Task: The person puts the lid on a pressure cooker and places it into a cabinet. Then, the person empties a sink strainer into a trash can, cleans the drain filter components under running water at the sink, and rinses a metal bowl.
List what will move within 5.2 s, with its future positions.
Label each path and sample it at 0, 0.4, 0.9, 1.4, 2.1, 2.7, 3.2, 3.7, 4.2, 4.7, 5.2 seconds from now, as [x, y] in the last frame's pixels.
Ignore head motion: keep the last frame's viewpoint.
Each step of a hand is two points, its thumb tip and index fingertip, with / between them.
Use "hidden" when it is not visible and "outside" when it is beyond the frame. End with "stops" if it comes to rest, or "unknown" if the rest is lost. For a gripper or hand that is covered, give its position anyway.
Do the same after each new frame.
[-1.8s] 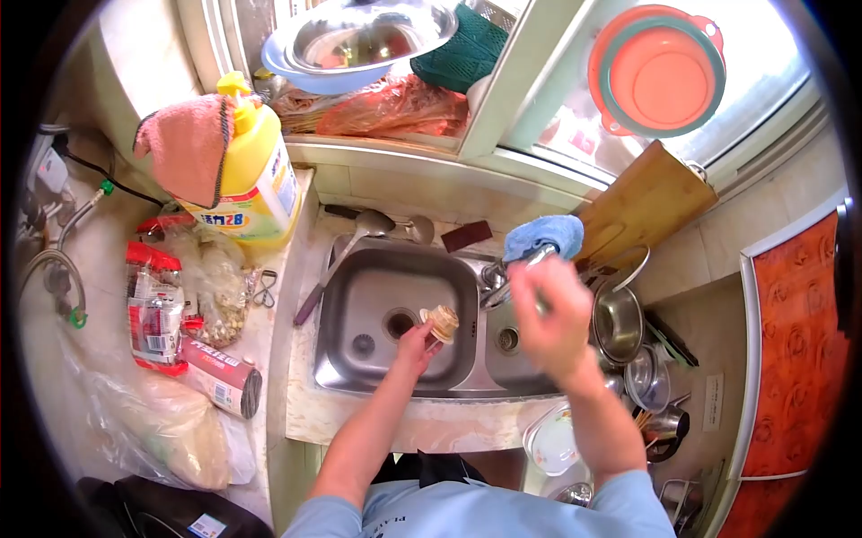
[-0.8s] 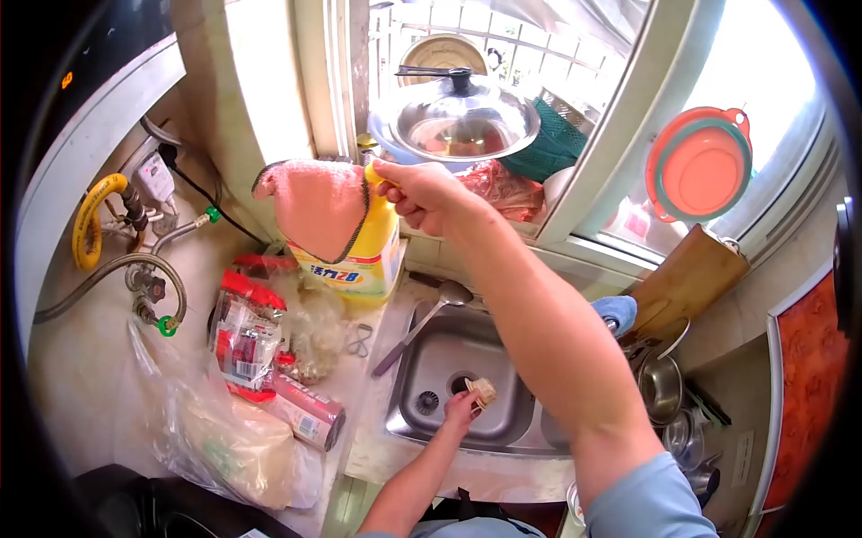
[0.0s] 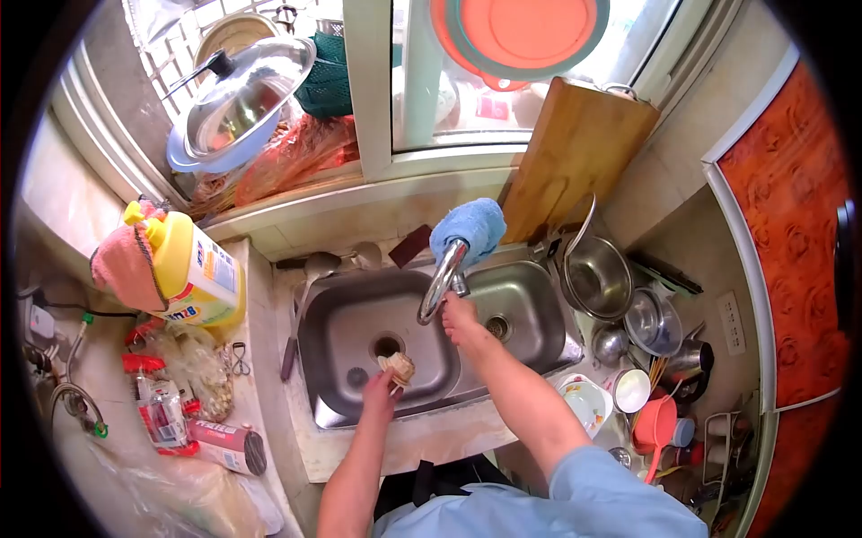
white plastic drain filter: [396, 369] [417, 343] [400, 342] [375, 356] [388, 335] [388, 343] [379, 342] [392, 330] [387, 327] [383, 324] [391, 334]
left hand: [390, 368]/[393, 367] [409, 342]/[412, 344] [391, 345]/[397, 344] [367, 360]/[380, 357] [380, 338]/[391, 332] [373, 335]/[388, 335] [376, 335]/[390, 337] [382, 334]/[396, 329] [378, 330]/[394, 326] [375, 329]/[391, 326] [366, 323]/[380, 324]
right hand: [447, 290]/[444, 307] [448, 309]/[448, 333] [415, 335]/[423, 353] [379, 350]/[379, 348] [394, 324]/[399, 336] [387, 333]/[386, 341] [387, 337]/[386, 328] [391, 326]/[399, 318] [391, 330]/[390, 324] [384, 330]/[380, 322] [397, 320]/[391, 325]

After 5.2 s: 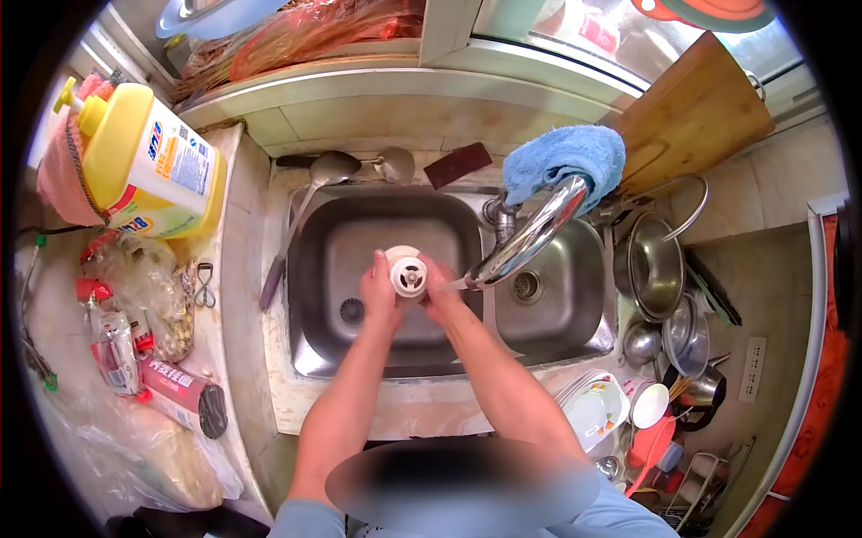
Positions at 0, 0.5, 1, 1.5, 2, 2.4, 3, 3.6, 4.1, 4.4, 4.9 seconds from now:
white plastic drain filter: [407, 273] [416, 260] [424, 267] [406, 249] [420, 253] [404, 254] [416, 268] [404, 278] [405, 271] [412, 282] [413, 287]
left hand: [378, 253]/[395, 256] [425, 262]/[414, 244] [414, 254]/[430, 257] [378, 231]/[394, 238] [421, 275]/[420, 253] [407, 262]/[413, 258] [406, 280]/[415, 274] [382, 271]/[410, 269] [396, 284]/[398, 267] [398, 278]/[411, 268] [389, 282]/[404, 272]
right hand: [419, 256]/[409, 261] [438, 254]/[420, 253] [440, 252]/[430, 255] [398, 244]/[413, 234] [421, 237]/[425, 236] [403, 250]/[411, 241] [415, 251]/[410, 269] [402, 293]/[399, 270] [453, 255]/[441, 253] [452, 247]/[435, 246] [485, 268]/[464, 267]

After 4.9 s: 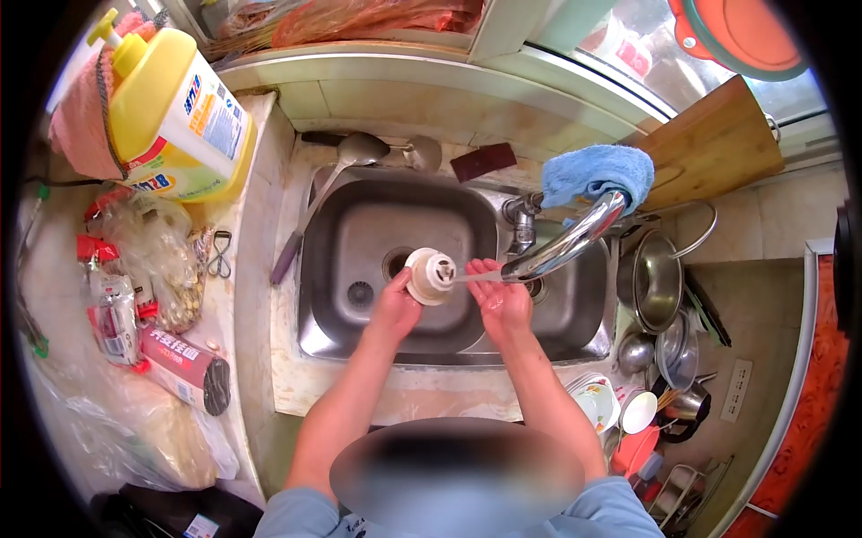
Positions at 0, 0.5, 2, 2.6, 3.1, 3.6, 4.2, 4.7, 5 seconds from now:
white plastic drain filter: [430, 276] [386, 272] [372, 293] [343, 321] stops
left hand: [407, 268]/[422, 260] [366, 276]/[379, 263] [358, 298]/[366, 291] [351, 345]/[352, 328] stops
right hand: [505, 264]/[483, 261] [424, 294]/[422, 296] [391, 227]/[408, 276] [398, 290]/[405, 303] [382, 315]/[389, 281] [390, 306]/[400, 278] [396, 308]/[385, 277] [376, 301]/[377, 270] [378, 276]/[384, 247]

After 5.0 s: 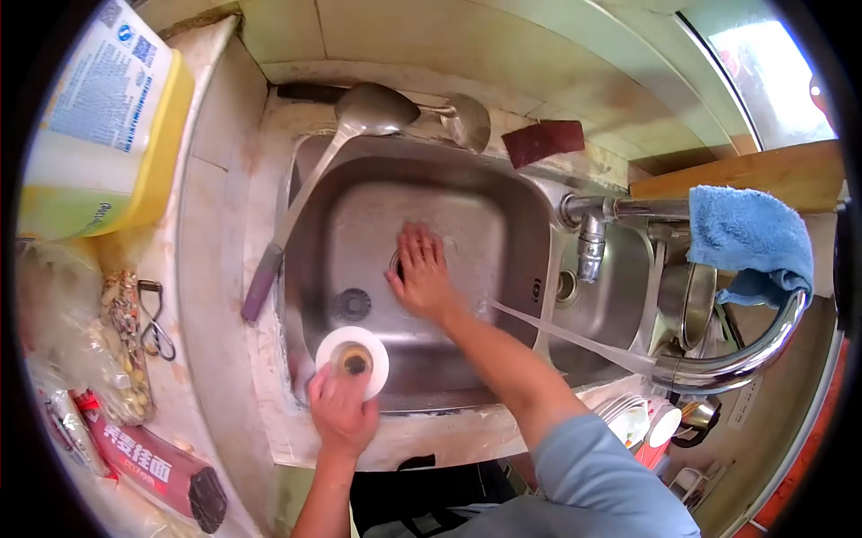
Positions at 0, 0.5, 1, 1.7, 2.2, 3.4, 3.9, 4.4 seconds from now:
white plastic drain filter: [353, 362] [352, 361] [353, 361] [353, 361] [354, 361] [356, 363] [464, 309] [493, 293]
left hand: [366, 394]/[367, 376] [364, 393]/[366, 374] [366, 392]/[367, 374] [364, 390]/[367, 375] [367, 389]/[368, 374] [369, 394]/[371, 378] [446, 297]/[450, 294] [497, 287]/[491, 297]
right hand: [387, 283]/[394, 245] [401, 286]/[417, 249] [403, 318]/[413, 281] [426, 322]/[424, 294] [474, 254]/[474, 266] [501, 278]/[488, 281] [504, 286]/[490, 282] [494, 281]/[487, 292]

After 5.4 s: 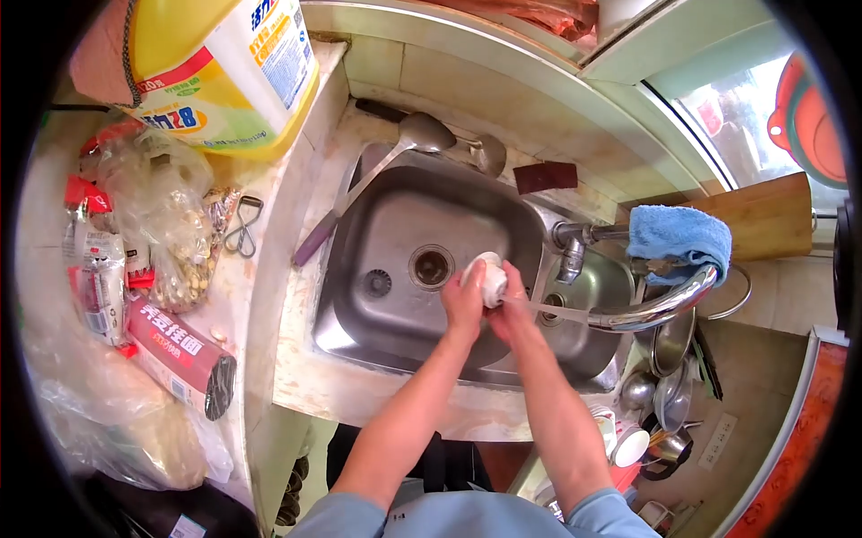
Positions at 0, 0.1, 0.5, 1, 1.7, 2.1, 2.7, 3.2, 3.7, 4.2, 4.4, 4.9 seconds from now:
white plastic drain filter: [488, 278] [492, 280] [512, 283] [497, 274] [499, 286] [465, 294] [433, 271] [409, 215] [426, 240] [433, 267] [412, 231] [426, 224]
left hand: [482, 266]/[487, 268] [481, 259]/[483, 264] [509, 262]/[507, 259] [506, 268]/[507, 261] [495, 297]/[498, 280] [461, 272]/[481, 273] [413, 243]/[438, 245] [393, 212]/[404, 221] [396, 224]/[391, 223] [423, 257]/[420, 245] [401, 231]/[395, 219] [387, 233]/[380, 228]
right hand: [503, 266]/[485, 274] [508, 270]/[498, 278] [522, 272]/[505, 277] [514, 272]/[499, 277] [500, 287]/[487, 288] [474, 296]/[473, 290] [515, 283]/[494, 278] [484, 287]/[483, 290] [520, 347]/[510, 328] [681, 492]/[661, 526] [670, 480]/[649, 488] [530, 372]/[517, 363]

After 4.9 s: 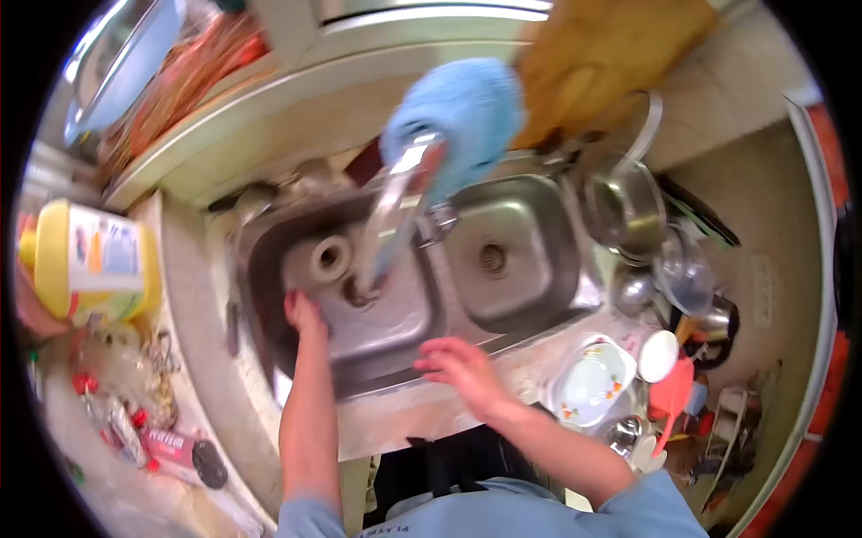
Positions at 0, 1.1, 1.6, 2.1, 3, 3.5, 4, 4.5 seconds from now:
white plastic drain filter: [330, 258] [306, 262] [330, 261] [357, 260] [368, 312] stops
chrome swivel faucet: [397, 208] [397, 208] [397, 208] [397, 208] [383, 181] [392, 183] [462, 196] [507, 190]
stainless steel bowl: [624, 204] [624, 204] [624, 204] [624, 204] [629, 207] [643, 211] [499, 345] [513, 278]
left hand: [301, 286]/[296, 285] [311, 284]/[312, 271] [325, 286]/[321, 279] [385, 276]/[386, 276] [389, 272]/[372, 217] [404, 280]/[389, 226] [501, 308]/[497, 270] [352, 286]/[349, 266]
right hand: [435, 352]/[424, 348] [429, 412]/[427, 403] [498, 451]/[493, 450] [514, 532]/[505, 537] [642, 250]/[639, 259] [678, 233]/[676, 242] [543, 372]/[546, 360] [538, 315]/[540, 321]

